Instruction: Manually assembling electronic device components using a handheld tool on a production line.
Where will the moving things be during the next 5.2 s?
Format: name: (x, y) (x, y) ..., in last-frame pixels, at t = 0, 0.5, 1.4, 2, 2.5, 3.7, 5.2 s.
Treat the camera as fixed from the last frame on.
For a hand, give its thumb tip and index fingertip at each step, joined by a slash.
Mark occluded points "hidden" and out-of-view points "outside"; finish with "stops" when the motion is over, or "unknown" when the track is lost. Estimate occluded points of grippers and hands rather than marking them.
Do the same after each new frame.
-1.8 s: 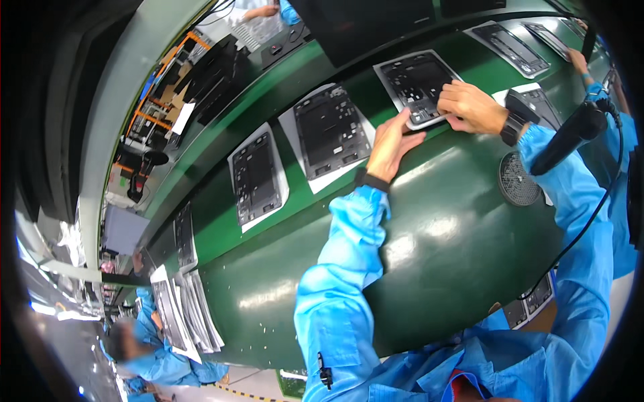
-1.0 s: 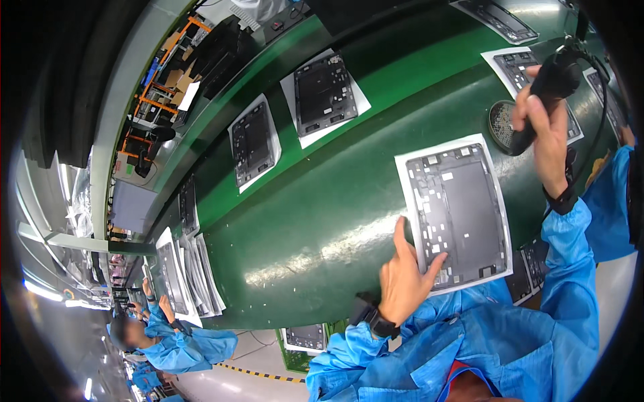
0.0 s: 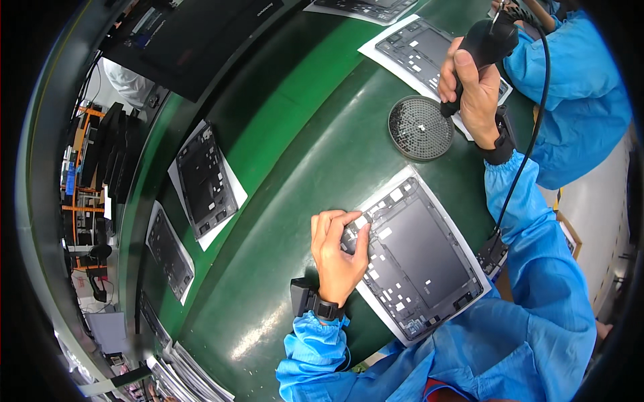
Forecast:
tablet chassis on white sheet: (415, 255) (414, 255) (416, 267) (413, 266) (413, 267) (417, 270) (413, 260)
black corded electric screwdriver: (478, 59) (479, 60) (418, 136) (401, 138) (402, 143) (398, 139) (490, 62)
right hand: (462, 49)/(448, 53) (457, 53)/(446, 55) (360, 173)/(357, 179) (346, 190)/(344, 181) (342, 204)/(338, 178) (342, 190)/(340, 180) (465, 58)/(449, 55)

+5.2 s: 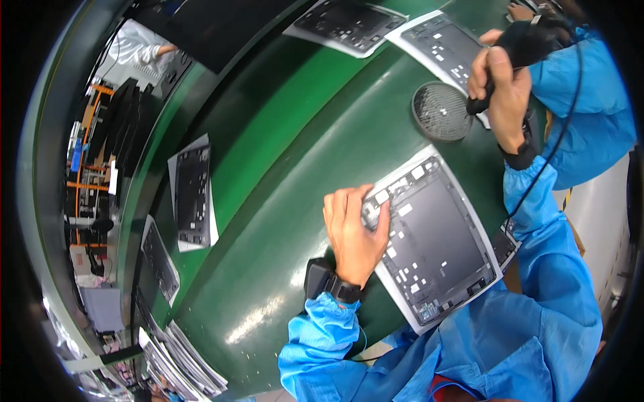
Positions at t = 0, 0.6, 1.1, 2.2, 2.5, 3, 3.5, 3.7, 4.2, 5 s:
tablet chassis on white sheet: (431, 239) (424, 252) (422, 254) (421, 254) (423, 254) (422, 255) (421, 255) (422, 255) (421, 254) (431, 243)
black corded electric screwdriver: (509, 58) (417, 111) (411, 113) (411, 122) (414, 122) (410, 124) (410, 122) (410, 122) (407, 123) (423, 35)
left hand: (383, 203)/(373, 189) (388, 199)/(368, 193) (388, 198)/(368, 191) (388, 197)/(368, 193) (389, 197)/(368, 193) (388, 196)/(368, 193) (389, 197)/(367, 193) (389, 197)/(367, 193) (386, 196)/(366, 190) (346, 200)/(337, 192)
right hand: (490, 47)/(476, 44) (358, 168)/(348, 148) (353, 166)/(345, 148) (352, 181)/(344, 156) (357, 181)/(344, 155) (350, 185)/(344, 158) (347, 180)/(344, 158) (346, 180)/(345, 158) (340, 171)/(345, 171) (464, 213)/(465, 179)

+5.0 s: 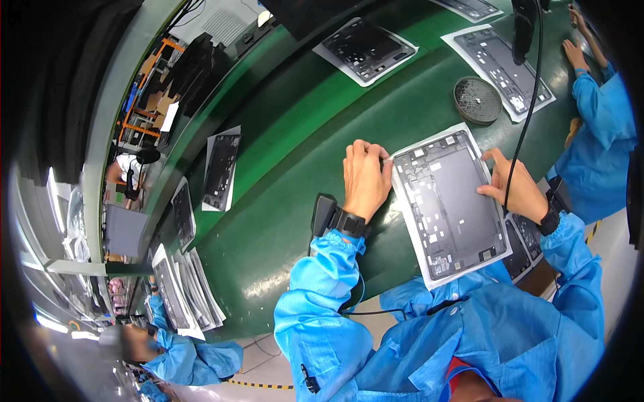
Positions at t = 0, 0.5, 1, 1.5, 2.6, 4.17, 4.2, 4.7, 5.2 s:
tablet chassis on white sheet: (450, 205) (381, 181) (289, 108) (296, 96) stops
tablet chassis on white sheet: (364, 50) (364, 50) (352, 47) (358, 46) (491, 147) (486, 147) stops
black corded electric screwdriver: (523, 25) (523, 25) (523, 25) (523, 25) (524, 36) (478, 49) (477, 49) stops
left hand: (385, 160)/(379, 152) (334, 164)/(305, 143) (259, 101)/(255, 106) (351, 65)/(357, 72) (443, 131)/(440, 122) (451, 127)/(445, 118) stops
right hand: (482, 190)/(486, 160) (430, 131)/(432, 118) (395, 72)/(388, 64) (390, 69)/(386, 63) (514, 29)/(506, 26) (453, 53)/(448, 53) (453, 53)/(448, 54) (451, 56)/(446, 56) (449, 60)/(446, 60)

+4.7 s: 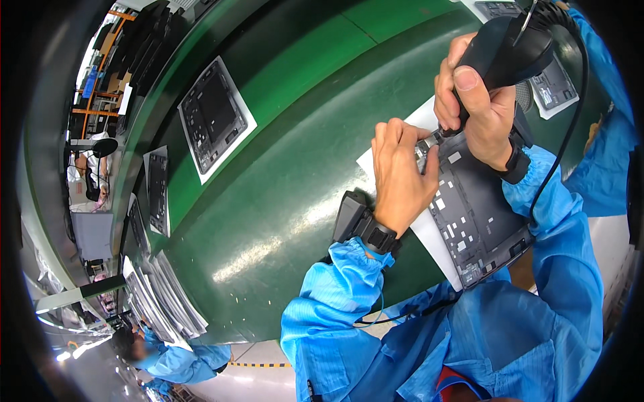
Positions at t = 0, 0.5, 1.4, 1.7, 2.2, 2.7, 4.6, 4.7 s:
tablet chassis on white sheet: (471, 206) (473, 204) (479, 202) (481, 195) (482, 192) (484, 194) (474, 206) (474, 206)
black corded electric screwdriver: (499, 62) (497, 65) (511, 49) (580, 61) (576, 60) (575, 57) (481, 60) (481, 60)
left hand: (432, 149)/(425, 136) (433, 149)/(428, 133) (434, 147)/(433, 135) (424, 157)/(438, 139) (422, 157)/(436, 138) (427, 151)/(430, 131) (437, 144)/(420, 133) (437, 144)/(420, 133)
right hand: (456, 69)/(445, 60) (450, 74)/(444, 67) (485, 39)/(474, 46) (570, 40)/(562, 40) (565, 39)/(558, 50) (566, 35)/(559, 40) (427, 81)/(427, 86) (427, 79)/(428, 86)

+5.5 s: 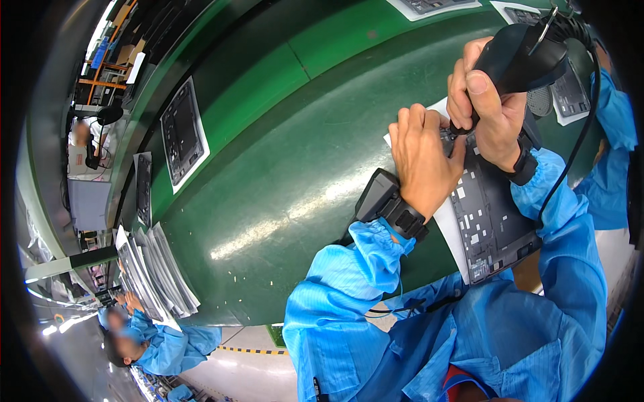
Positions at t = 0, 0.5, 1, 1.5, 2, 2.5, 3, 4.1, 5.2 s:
tablet chassis on white sheet: (486, 204) (486, 204) (491, 195) (489, 192) (486, 189) (492, 180) (294, 65) (285, 34) (285, 34)
tablet chassis on white sheet: (433, 6) (433, 6) (433, 6) (433, 6) (433, 6) (433, 6) outside (460, 91) (514, 162)
black corded electric screwdriver: (510, 68) (502, 66) (567, 24) (567, 24) (567, 24) (580, 38) (573, 42) (594, 67) (587, 48)
left hand: (457, 138)/(443, 128) (454, 139)/(442, 126) (445, 151)/(443, 137) (404, 130)/(391, 122) (441, 156)/(427, 135) (448, 150)/(434, 128) (244, 55)/(241, 59) (470, 116)/(457, 93) (504, 101)/(505, 88)
right hand: (467, 71)/(460, 65) (458, 68)/(452, 73) (546, 131)/(546, 119) (517, 186)/(531, 157) (564, 127)/(574, 83) (577, 47)/(559, 5) (486, 20)/outside unknown

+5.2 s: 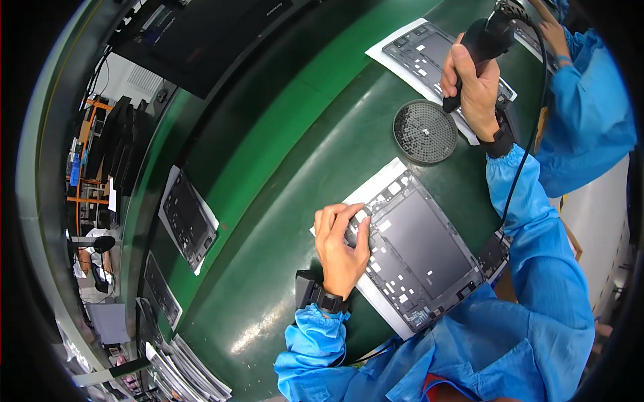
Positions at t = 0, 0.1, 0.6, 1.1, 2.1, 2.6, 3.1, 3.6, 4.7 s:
tablet chassis on white sheet: (415, 249) (415, 250) (414, 253) (411, 265) stops
black corded electric screwdriver: (480, 53) (480, 53) (484, 59) (403, 138) (397, 137) (399, 134) (399, 138) (399, 138) (399, 132)
right hand: (455, 45)/(452, 58) (454, 45)/(451, 57) (457, 50)/(449, 53) (343, 181)/(344, 162) (334, 177)/(343, 180) (337, 175)/(344, 179) (334, 179)/(347, 187) (333, 178)/(347, 187) (341, 173)/(341, 159)

